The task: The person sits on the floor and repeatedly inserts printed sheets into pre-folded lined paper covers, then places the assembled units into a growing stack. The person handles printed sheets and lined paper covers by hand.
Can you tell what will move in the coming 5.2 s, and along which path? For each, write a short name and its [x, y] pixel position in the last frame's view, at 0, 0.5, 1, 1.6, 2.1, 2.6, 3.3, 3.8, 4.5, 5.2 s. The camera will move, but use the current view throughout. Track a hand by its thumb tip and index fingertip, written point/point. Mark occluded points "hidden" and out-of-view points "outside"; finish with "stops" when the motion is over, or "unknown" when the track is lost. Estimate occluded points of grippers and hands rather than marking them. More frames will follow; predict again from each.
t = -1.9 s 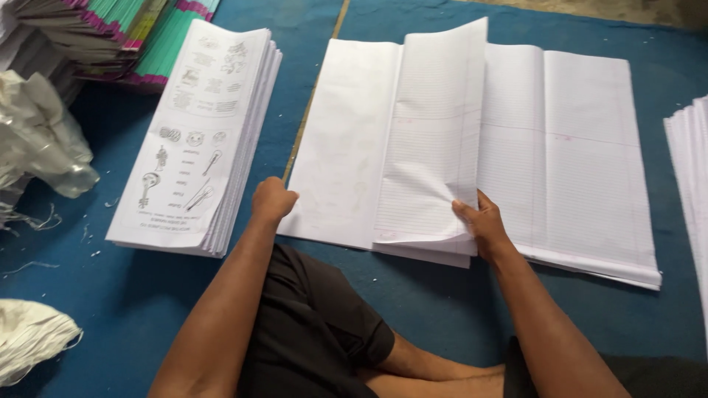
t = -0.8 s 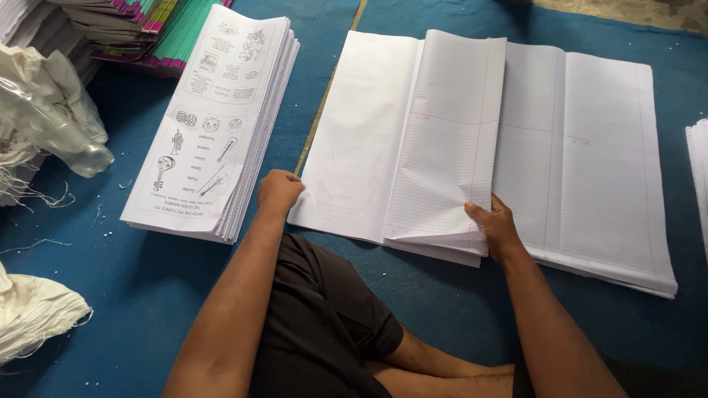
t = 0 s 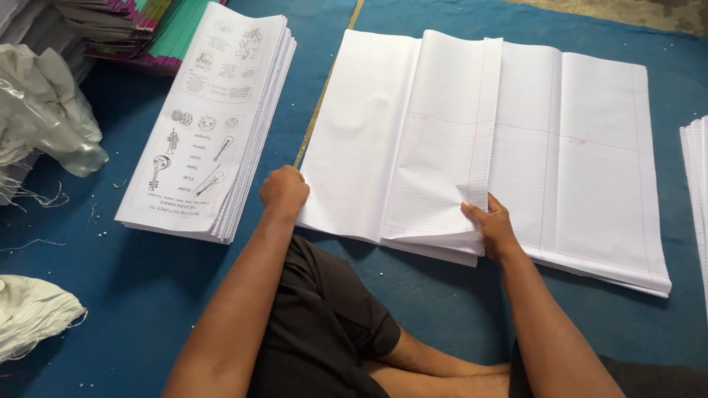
folded bundle of lined paper: [445, 142] [445, 139] [445, 140] [445, 139] [445, 138] [444, 139] [443, 140] [447, 141] [468, 141] hidden
white sheet printed with instrument pictures: [387, 139] [386, 138] [386, 139] [385, 138] [385, 138] [387, 138] [380, 132] [387, 129] [430, 132] [444, 143]
left hand: [299, 185]/[301, 182] [307, 190]/[305, 186] [317, 199]/[296, 178] [318, 198]/[299, 171] [322, 192]/[312, 182] [322, 187]/[312, 176] [334, 147]/[341, 149] [373, 150]/[380, 147] [448, 175]/[439, 186] [459, 179]/[454, 198]
right hand: [463, 205]/[465, 195] [464, 204]/[464, 194] [463, 204]/[463, 196] [464, 203]/[465, 195] [464, 204]/[465, 195] [464, 204]/[465, 195] [462, 206]/[463, 196] [462, 206]/[464, 195] [461, 207]/[463, 197] [474, 190]/[463, 199]

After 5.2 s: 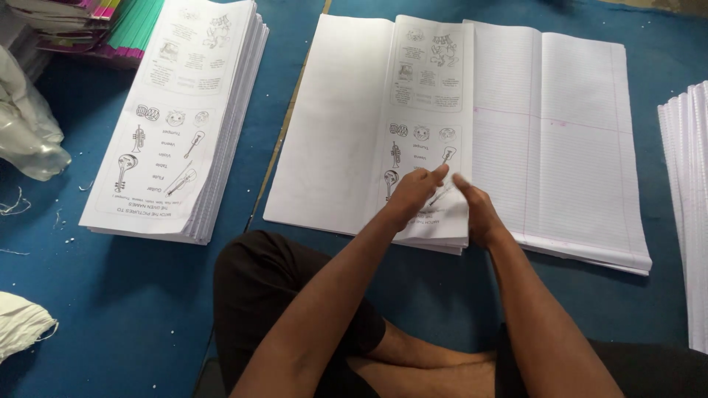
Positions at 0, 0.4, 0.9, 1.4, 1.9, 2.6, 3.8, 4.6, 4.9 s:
white sheet printed with instrument pictures: [427, 130] [426, 130] [425, 125] [426, 124] [411, 115] [378, 106] [389, 98] [404, 32] [417, 37]
left hand: [443, 167]/[439, 186] [420, 178]/[413, 174] [371, 173]/[373, 169] [397, 179]/[397, 181] [372, 162]/[370, 165] [353, 158]/[358, 163] [348, 144]/[358, 147] [349, 65]/[359, 62] [355, 68]/[364, 64]
right hand: [458, 178]/[448, 187] [447, 190]/[444, 189] [448, 188]/[447, 189] [447, 188]/[447, 190] [464, 167]/[447, 189] [453, 151]/[434, 183] [428, 184]/[429, 163] [434, 129]/[437, 110] [456, 51]/[462, 29]

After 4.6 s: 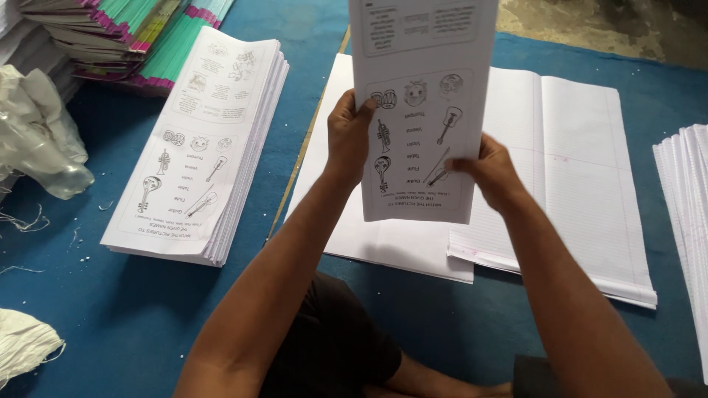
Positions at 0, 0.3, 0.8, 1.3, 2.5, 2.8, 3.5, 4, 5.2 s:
white sheet printed with instrument pictures: [420, 75] [433, 81] [440, 81] [440, 80] [196, 119] [190, 129] [192, 132] [198, 133] [210, 137]
left hand: [371, 102]/[379, 99] [377, 105]/[385, 101] [373, 142]/[380, 147] [372, 143]/[379, 145] [150, 143]/[152, 138] [147, 160]/[147, 156] [151, 163]/[138, 156] [156, 164]/[144, 160] [426, 222]/[421, 213]
right hand: [445, 161]/[447, 144] [468, 94]/[474, 76] [453, 139]/[451, 127] [448, 146]/[444, 137] [221, 166]/[237, 146] [210, 175]/[227, 156] [216, 178]/[243, 181] [214, 181]/[257, 172] [461, 224]/[466, 223]

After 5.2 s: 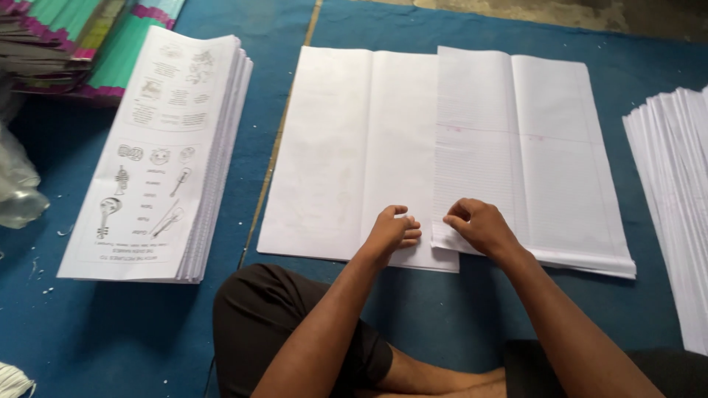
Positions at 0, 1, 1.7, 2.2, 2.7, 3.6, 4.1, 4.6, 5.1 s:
large creased lined sheet: [520, 149] [520, 149] [520, 149] [520, 149] [512, 149] [498, 149] stops
left hand: [410, 218]/[404, 209] [428, 233]/[426, 223] [435, 230]/[436, 226] [445, 222]/[443, 225] [449, 223]/[444, 227] [443, 222]/[438, 223] stops
right hand: [445, 218]/[450, 216] [455, 240]/[457, 239] [462, 229]/[471, 234] [462, 240]/[472, 245] [526, 236]/[529, 247] outside outside outside outside

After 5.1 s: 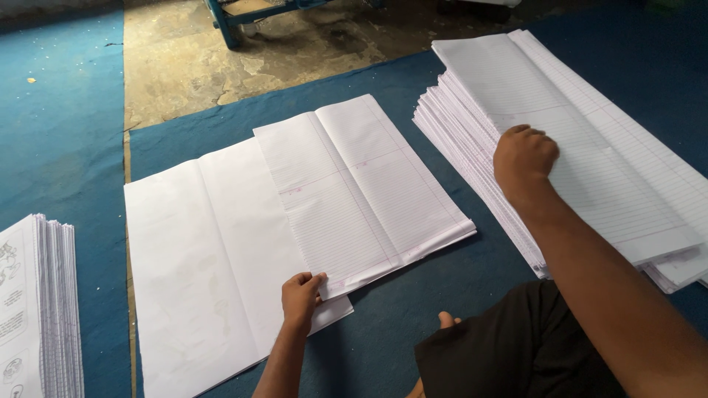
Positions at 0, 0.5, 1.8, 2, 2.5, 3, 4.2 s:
folded bundle of lined paper: [559, 144] [437, 98] [409, 173] [405, 175] [404, 167] stops
right hand: [509, 156]/[531, 126] [439, 111]/[450, 98] [434, 174]/[447, 169] [441, 192]/[451, 194] [448, 185]/[455, 176] [445, 184]/[445, 175] [449, 189]/[453, 183]

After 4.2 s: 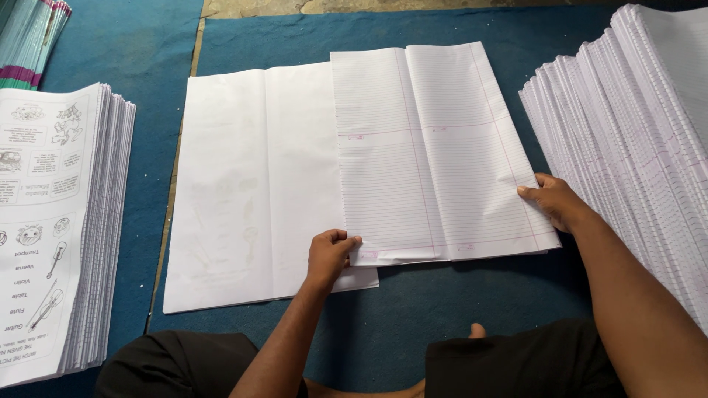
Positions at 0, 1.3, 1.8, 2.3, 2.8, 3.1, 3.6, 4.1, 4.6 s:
large creased lined sheet: [418, 149] [419, 142] [477, 141] [471, 144] [469, 145] [466, 144] [454, 145] [450, 148] [451, 150]
left hand: [358, 238]/[355, 240] [463, 189]/[458, 203] [439, 235]/[437, 231] [444, 234]/[442, 233] [454, 233]/[451, 238] [451, 235]/[447, 239] [425, 229]/[423, 230] [423, 237]/[415, 229] [423, 243]/[415, 235]
right hand: [519, 189]/[525, 183] [469, 206]/[475, 202] [540, 219]/[553, 222] [531, 227]/[545, 230] [527, 232]/[541, 223] [518, 220]/[542, 202] [484, 199]/[509, 208] [476, 213]/[498, 212] [481, 203]/[483, 211]

